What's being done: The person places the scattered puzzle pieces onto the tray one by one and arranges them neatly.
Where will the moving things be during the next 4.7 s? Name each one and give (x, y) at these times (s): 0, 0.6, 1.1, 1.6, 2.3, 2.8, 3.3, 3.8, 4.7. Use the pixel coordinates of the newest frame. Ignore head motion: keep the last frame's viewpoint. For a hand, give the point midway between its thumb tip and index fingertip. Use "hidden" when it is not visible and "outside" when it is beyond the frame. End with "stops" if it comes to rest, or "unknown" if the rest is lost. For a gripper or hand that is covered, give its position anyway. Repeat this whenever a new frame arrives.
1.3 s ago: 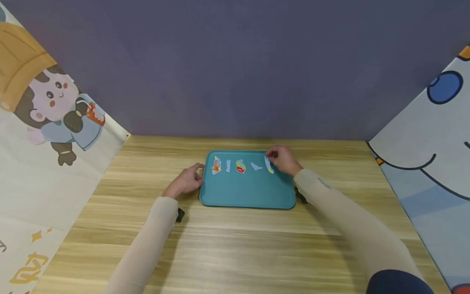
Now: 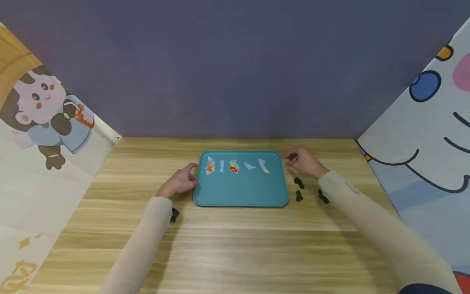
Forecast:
pale blue black-backed puzzle piece: (299, 182) (300, 183) (303, 185) (306, 185) (308, 181) (307, 177) (299, 170) (276, 169) (234, 175)
small black-backed puzzle piece: (299, 196) (299, 196) (302, 195) (309, 194) stops
right hand: (289, 162) (301, 186) (304, 187) (308, 187) (309, 183) (309, 179) (299, 171) (278, 169) (234, 174)

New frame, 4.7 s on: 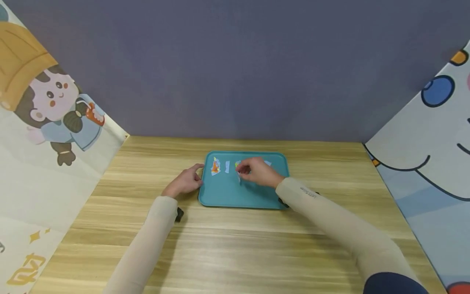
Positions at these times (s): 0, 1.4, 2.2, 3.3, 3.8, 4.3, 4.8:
pale blue black-backed puzzle piece: (239, 176) (221, 189) stops
small black-backed puzzle piece: (316, 195) (316, 195) hidden (316, 195) (315, 195) (313, 190) (309, 175)
right hand: (240, 175) (236, 185) (266, 180) (313, 199) (318, 198) (316, 193) (311, 178)

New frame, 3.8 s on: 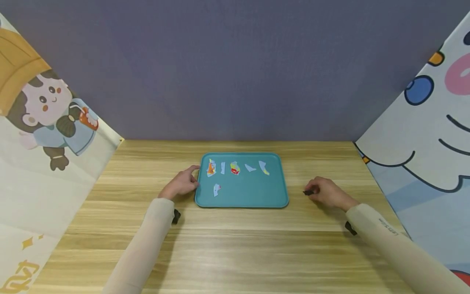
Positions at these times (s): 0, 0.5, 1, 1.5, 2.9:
small black-backed puzzle piece: (308, 193) (306, 187) (302, 173) (295, 168) (242, 185)
right hand: (311, 195) (309, 191) (304, 176) (296, 170) (244, 185)

